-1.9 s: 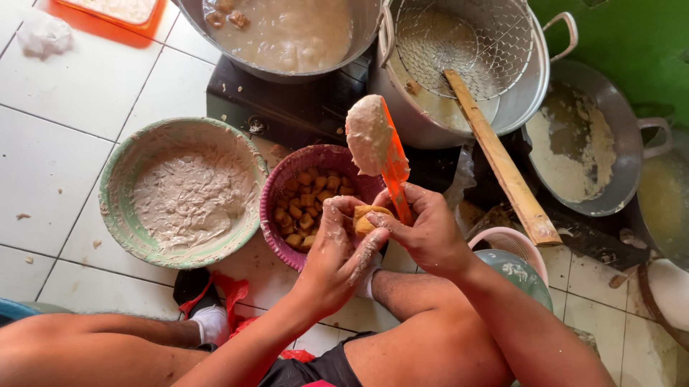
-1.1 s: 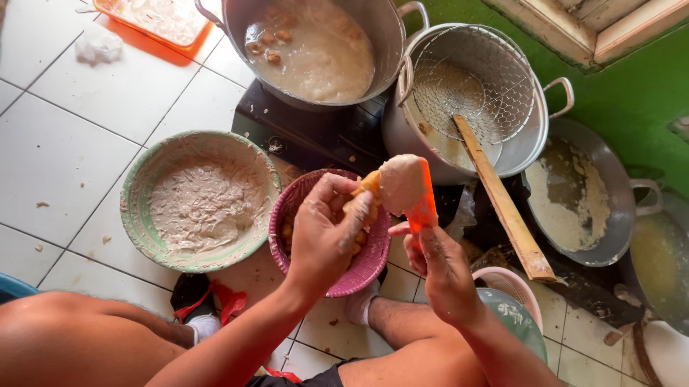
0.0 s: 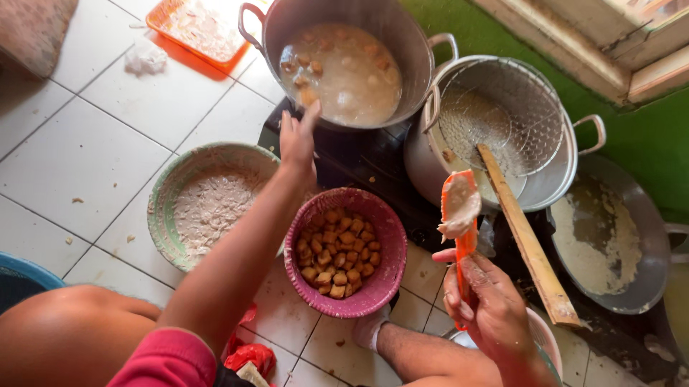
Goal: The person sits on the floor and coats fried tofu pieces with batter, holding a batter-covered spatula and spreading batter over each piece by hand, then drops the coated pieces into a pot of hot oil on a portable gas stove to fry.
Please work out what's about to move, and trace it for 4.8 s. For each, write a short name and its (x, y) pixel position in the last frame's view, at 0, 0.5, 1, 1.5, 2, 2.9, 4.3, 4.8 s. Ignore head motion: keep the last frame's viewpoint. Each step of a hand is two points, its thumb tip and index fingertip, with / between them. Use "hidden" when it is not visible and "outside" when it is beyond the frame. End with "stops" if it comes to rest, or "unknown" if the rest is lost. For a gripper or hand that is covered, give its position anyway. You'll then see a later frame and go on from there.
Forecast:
orange plastic spatula: (463, 226) (477, 230) (469, 236) (460, 221) (477, 228) (458, 228) (474, 227) (494, 229)
fried tofu piece: hidden hidden (338, 265) (427, 272) (427, 270) (423, 232) hidden hidden
left hand: (317, 110)/(297, 105) (329, 278)/(325, 259) (347, 263)/(335, 259) (416, 270)/(412, 256) (411, 270)/(419, 270) (427, 241)/(423, 239) (326, 155)/(306, 125) (326, 281)/(329, 264)
right hand: (471, 262)/(440, 256) (487, 271)/(451, 261) (468, 279)/(443, 265) (427, 278)/(435, 265) (436, 286)/(441, 268) (459, 264)/(438, 252) (477, 267)/(465, 253) (499, 266)/(466, 259)

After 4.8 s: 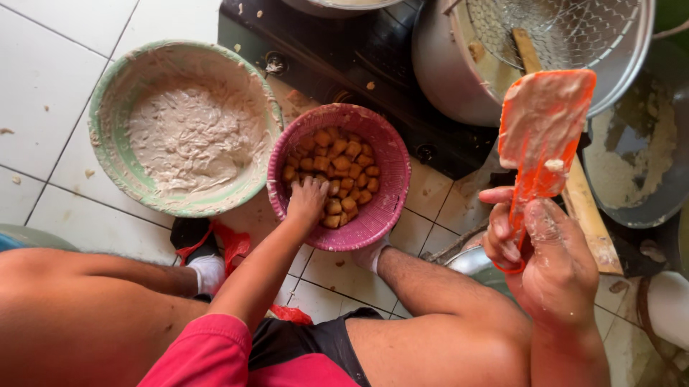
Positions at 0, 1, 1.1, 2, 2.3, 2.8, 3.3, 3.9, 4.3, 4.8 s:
orange plastic spatula: (538, 156) (212, 196) (205, 199) (394, 128) (433, 128) (432, 136) (412, 161) (459, 158) (511, 141) (524, 142)
fried tofu piece: hidden (233, 220) (234, 219) (338, 161) (398, 198) (381, 181) (358, 169) (294, 116) outside hidden
left hand: (322, 202)/(324, 184) (231, 212)/(220, 210) (232, 211)/(222, 206) (339, 169)/(337, 152) (399, 204)/(396, 198) (365, 181)/(373, 185) (371, 219)/(340, 111) (302, 132)/(289, 96) outside (313, 184)/(312, 166)
right hand: (539, 206)/(492, 193) (236, 201)/(237, 198) (228, 200)/(215, 195) (380, 213)/(391, 197) (398, 223)/(415, 190) (408, 213)/(412, 198) (450, 200)/(443, 175) (480, 197)/(441, 210) (530, 193)/(482, 204) (552, 206)/(492, 216)

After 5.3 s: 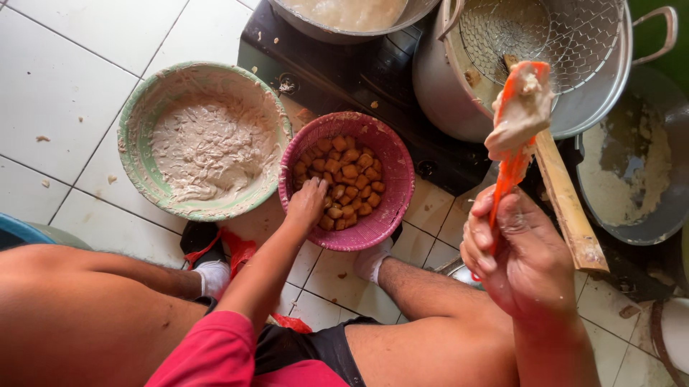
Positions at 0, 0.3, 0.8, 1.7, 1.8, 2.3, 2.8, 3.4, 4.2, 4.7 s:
orange plastic spatula: (517, 145) (479, 150) (482, 143) (472, 172) (459, 181) (488, 153) (526, 139) (509, 140) (482, 139) (508, 134)
fried tofu piece: hidden (388, 185) (430, 209) (427, 173) (411, 164) (313, 101) hidden hidden hidden hidden
fried tofu piece: hidden hidden hidden hidden hidden hidden hidden (348, 183) (422, 197) (426, 160)
left hand: (326, 194)/(326, 183) (388, 185)/(375, 177) (426, 220)/(435, 204) (424, 203)/(421, 139) (418, 188)/(411, 141) (316, 78)/(325, 104) (339, 176)/(334, 158) (348, 186)/(343, 171) (418, 206)/(429, 181) (406, 164)/(416, 159)
right hand: (520, 202)/(485, 212) (449, 210)/(454, 211) (446, 214)/(450, 203) (489, 200)/(502, 177) (482, 206)/(495, 185) (487, 196)/(473, 183) (533, 191)/(489, 192) (508, 200)/(473, 199) (435, 204)/(439, 191) (468, 191)/(461, 179)

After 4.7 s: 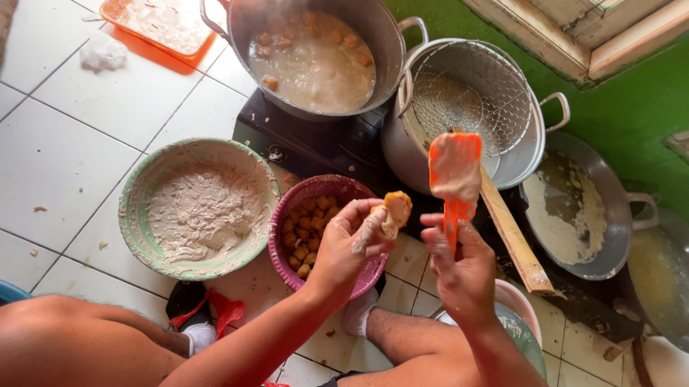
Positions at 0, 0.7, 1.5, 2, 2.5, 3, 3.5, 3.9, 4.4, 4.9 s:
orange plastic spatula: (455, 186) (419, 207) (413, 202) (421, 200) (420, 197) (437, 207) (269, 238) (234, 241) (183, 252) (389, 177)
fried tofu piece: (396, 209) (367, 203) (377, 206) (307, 186) hidden hidden hidden hidden hidden hidden
left hand: (380, 212)/(388, 209) (348, 202)/(358, 197) (368, 224)/(354, 168) (309, 189)/(309, 183) (275, 130)/(264, 111) (320, 264)/(315, 262) (321, 273)/(319, 272) (318, 266)/(313, 249) (323, 262)/(318, 248) (374, 223)/(372, 217)
right hand: (432, 232)/(426, 223) (436, 236)/(438, 224) (429, 237)/(432, 219) (441, 236)/(439, 222) (437, 237)/(418, 228) (457, 237)/(430, 236) (302, 250)/(298, 246) (249, 250)/(253, 251) (205, 262)/(197, 265) (366, 230)/(375, 221)

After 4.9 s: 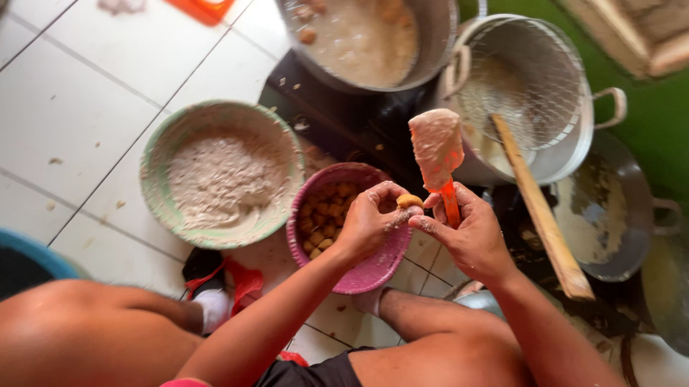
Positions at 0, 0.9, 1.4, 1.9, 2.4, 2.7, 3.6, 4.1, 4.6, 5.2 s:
orange plastic spatula: (440, 164) (469, 176) (439, 194) (452, 208) (474, 193) (487, 201) (297, 200) (226, 220) (254, 235) (348, 144)
fried tofu piece: (409, 202) (437, 214) (422, 181) (408, 195) (332, 94) hidden hidden hidden hidden hidden
fried tofu piece: hidden hidden hidden hidden hidden hidden (153, 163) (185, 208) (211, 243) (297, 162)
green plastic bowl of batter: (222, 174) (222, 174) (222, 174) (222, 174) (222, 174) (222, 174) (222, 174) (232, 173) (254, 173) (244, 173)
left hand: (413, 210)/(411, 203) (433, 220)/(438, 212) (424, 198)/(419, 172) (417, 201)/(418, 180) (330, 84)/(339, 104) (351, 168)/(349, 155) (166, 164)/(155, 165) (146, 198)/(138, 207) (209, 235)/(200, 239) (297, 171)/(298, 168)
right hand: (410, 218)/(419, 209) (450, 219)/(446, 215) (462, 228)/(443, 223) (476, 235)/(487, 223) (486, 230)/(466, 228) (505, 235)/(471, 244) (319, 217)/(313, 208) (249, 228)/(247, 225) (267, 236)/(266, 236) (358, 182)/(360, 183)

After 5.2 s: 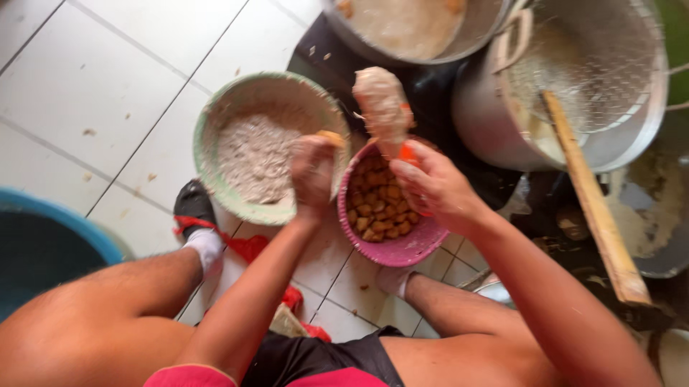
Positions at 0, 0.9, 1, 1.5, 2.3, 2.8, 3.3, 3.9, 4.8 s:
orange plastic spatula: (390, 124) (535, 179) (534, 175) (493, 180) (515, 199) (487, 202) (528, 195) (548, 194) (533, 201)
fried tofu piece: (329, 140) (481, 238) (468, 220) (459, 186) (452, 159) (406, 120) (378, 91) hidden hidden
left hand: (330, 150)/(330, 146) (484, 250)/(488, 229) (481, 222)/(479, 221) (461, 189)/(461, 150) (461, 179)/(462, 137) (418, 141)/(409, 102) (386, 98)/(375, 82) (478, 104)/(490, 100) (488, 198)/(498, 194)
right hand: (398, 166)/(400, 166) (492, 247)/(508, 227) (491, 238)/(504, 222) (517, 221)/(507, 208) (533, 233)/(523, 224) (513, 228)/(479, 245) (549, 223)/(515, 244) (568, 224)/(532, 241) (556, 232)/(516, 245)

